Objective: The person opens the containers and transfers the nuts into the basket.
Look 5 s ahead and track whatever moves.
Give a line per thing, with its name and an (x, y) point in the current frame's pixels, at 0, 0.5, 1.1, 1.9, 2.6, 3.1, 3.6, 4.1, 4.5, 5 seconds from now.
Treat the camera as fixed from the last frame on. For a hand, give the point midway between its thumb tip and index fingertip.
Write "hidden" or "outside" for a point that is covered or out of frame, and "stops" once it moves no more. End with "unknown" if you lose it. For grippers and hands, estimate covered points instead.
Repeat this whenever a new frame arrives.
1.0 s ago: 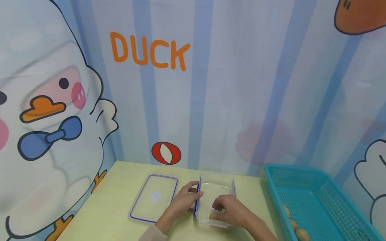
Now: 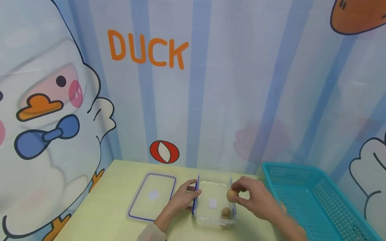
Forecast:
large round tan nut: (232, 195) (283, 191) (295, 205) (323, 214) stops
small round tan nut: (226, 212) (226, 212) (226, 212) (226, 212) (226, 212) (226, 212) (230, 205) (234, 196) (271, 190) (298, 194)
right hand: (228, 189) (273, 184) (285, 195) (245, 185) (218, 196) (218, 202) (218, 200) (228, 188) (261, 181) (288, 186)

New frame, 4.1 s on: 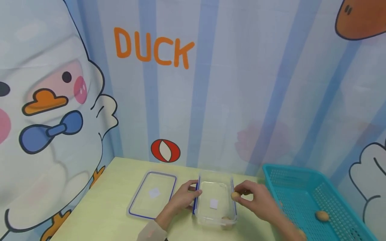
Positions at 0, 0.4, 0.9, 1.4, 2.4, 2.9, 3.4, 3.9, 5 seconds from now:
small round tan nut: (235, 196) (271, 191) (298, 196) (297, 203) (299, 200) stops
round tan nut: (226, 220) (226, 220) (226, 220) (226, 220) (226, 220) (226, 220) (226, 220) hidden (240, 201)
right hand: (229, 188) (262, 182) (288, 187) (287, 193) (274, 188) (236, 188) (221, 205) (221, 209) (233, 194)

